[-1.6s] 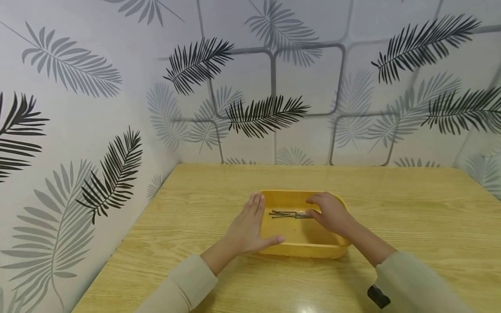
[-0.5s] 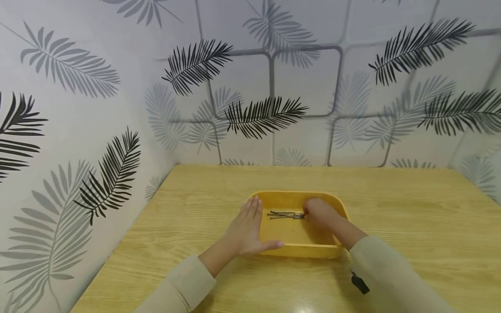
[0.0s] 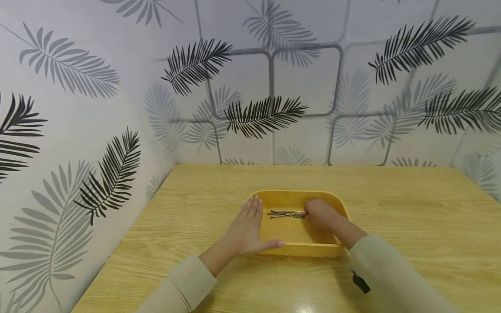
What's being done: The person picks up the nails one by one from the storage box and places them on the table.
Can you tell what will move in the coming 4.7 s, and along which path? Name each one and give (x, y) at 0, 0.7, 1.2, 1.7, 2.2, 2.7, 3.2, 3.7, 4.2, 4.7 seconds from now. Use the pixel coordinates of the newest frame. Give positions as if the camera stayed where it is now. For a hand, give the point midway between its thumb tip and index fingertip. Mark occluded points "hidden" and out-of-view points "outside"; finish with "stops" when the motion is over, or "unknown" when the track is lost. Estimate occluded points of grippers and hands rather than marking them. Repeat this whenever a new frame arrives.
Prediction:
thin metal nail: hidden (301, 211) (304, 205) (310, 199) (319, 192) (330, 187) (343, 187) (353, 191) (355, 198) (356, 204)
right hand: (304, 212) (306, 208) (306, 205) (311, 200) (318, 195) (329, 192) (340, 191) (348, 196) (351, 202) (353, 208)

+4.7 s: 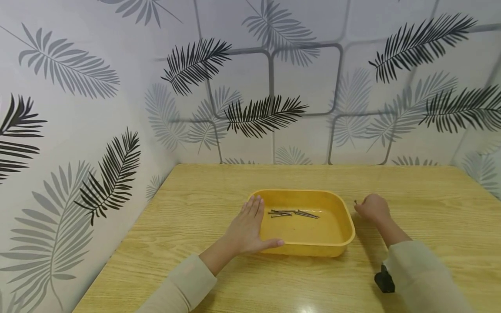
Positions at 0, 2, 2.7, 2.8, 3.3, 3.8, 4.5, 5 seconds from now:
thin metal nail: (356, 203) (351, 209) (353, 214) stops
right hand: (353, 208) (349, 211) (349, 198) (347, 195) (333, 188) (320, 186) (305, 196) (301, 207)

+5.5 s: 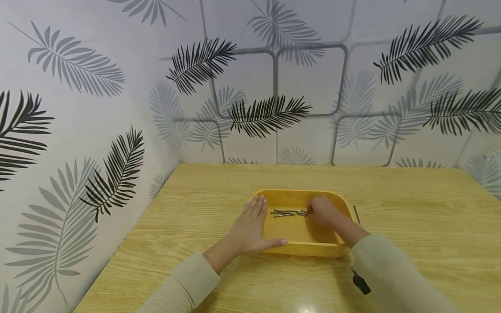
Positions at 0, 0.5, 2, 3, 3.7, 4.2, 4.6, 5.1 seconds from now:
thin metal nail: hidden hidden (307, 208) (316, 191) (327, 188) (336, 187) (345, 190) (354, 194)
right hand: (305, 209) (305, 210) (314, 205) (318, 197) (328, 192) (337, 193) (345, 196) (356, 198)

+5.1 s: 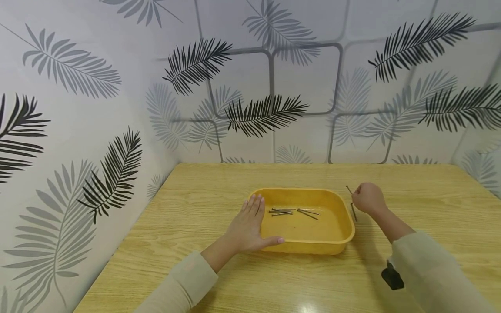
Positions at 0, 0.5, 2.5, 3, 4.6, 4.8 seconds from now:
thin metal nail: (350, 191) (356, 198) (363, 208) (363, 209) hidden hidden
right hand: (352, 195) (357, 202) (362, 211) (362, 209) (331, 186) (325, 188)

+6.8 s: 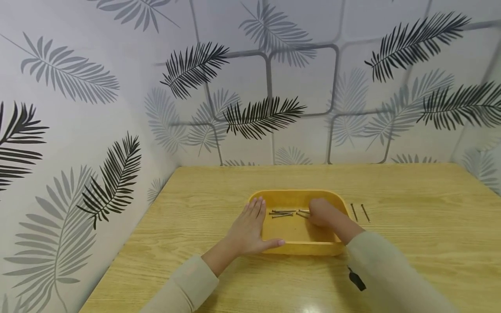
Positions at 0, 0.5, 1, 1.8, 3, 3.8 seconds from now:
thin metal nail: (305, 211) (305, 212) (308, 206) (313, 195) (329, 185) (349, 187)

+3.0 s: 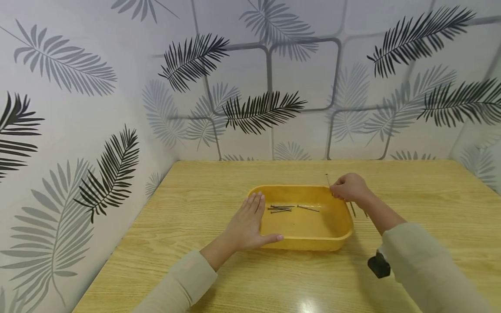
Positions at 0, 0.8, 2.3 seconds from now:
thin metal nail: (328, 182) (348, 184) (371, 189)
right hand: (327, 190) (344, 191) (365, 196)

